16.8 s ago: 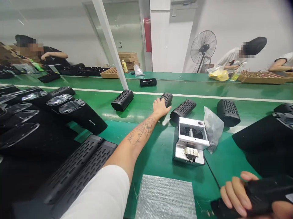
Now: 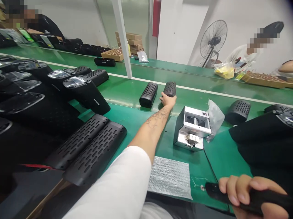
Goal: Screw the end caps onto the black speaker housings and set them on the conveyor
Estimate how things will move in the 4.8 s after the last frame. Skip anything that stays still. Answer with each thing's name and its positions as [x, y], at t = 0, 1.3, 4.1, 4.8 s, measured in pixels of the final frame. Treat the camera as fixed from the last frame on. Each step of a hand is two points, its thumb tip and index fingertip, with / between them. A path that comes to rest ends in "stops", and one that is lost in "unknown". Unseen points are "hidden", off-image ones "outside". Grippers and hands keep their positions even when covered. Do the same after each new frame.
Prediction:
black electric screwdriver: hidden outside outside [204, 178]
black slotted speaker housing: [169, 92] [165, 176] stops
left hand: [174, 92]/[167, 92] [144, 195]/[148, 163] [151, 201]/[149, 164] [151, 198]/[148, 165]

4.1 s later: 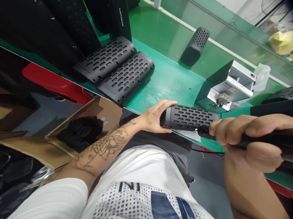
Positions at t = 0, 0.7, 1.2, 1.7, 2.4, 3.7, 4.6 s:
black electric screwdriver: [247, 139] [269, 109] [277, 98] [263, 107] [218, 138] outside [281, 132]
black slotted speaker housing: [190, 119] [190, 118] [190, 119] [184, 118] [181, 119] [188, 117] [188, 114]
left hand: [170, 132]/[178, 103] [170, 130]/[177, 104] [170, 130]/[177, 104] [171, 132]/[177, 104] [172, 133]/[178, 105] [182, 131]/[196, 109] [186, 127]/[192, 104]

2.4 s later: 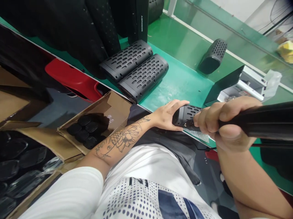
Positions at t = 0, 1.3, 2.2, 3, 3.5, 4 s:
black electric screwdriver: [245, 122] outside outside outside outside [280, 119]
black slotted speaker housing: [192, 117] [198, 117] [198, 114] [197, 113] [202, 113] [199, 114]
left hand: [182, 130]/[190, 104] [192, 130]/[207, 109] [195, 126]/[202, 104] [198, 127]/[203, 102] [190, 124]/[199, 98] [181, 124]/[185, 95]
right hand: [223, 134]/[226, 124] outside outside outside outside/[291, 87] outside

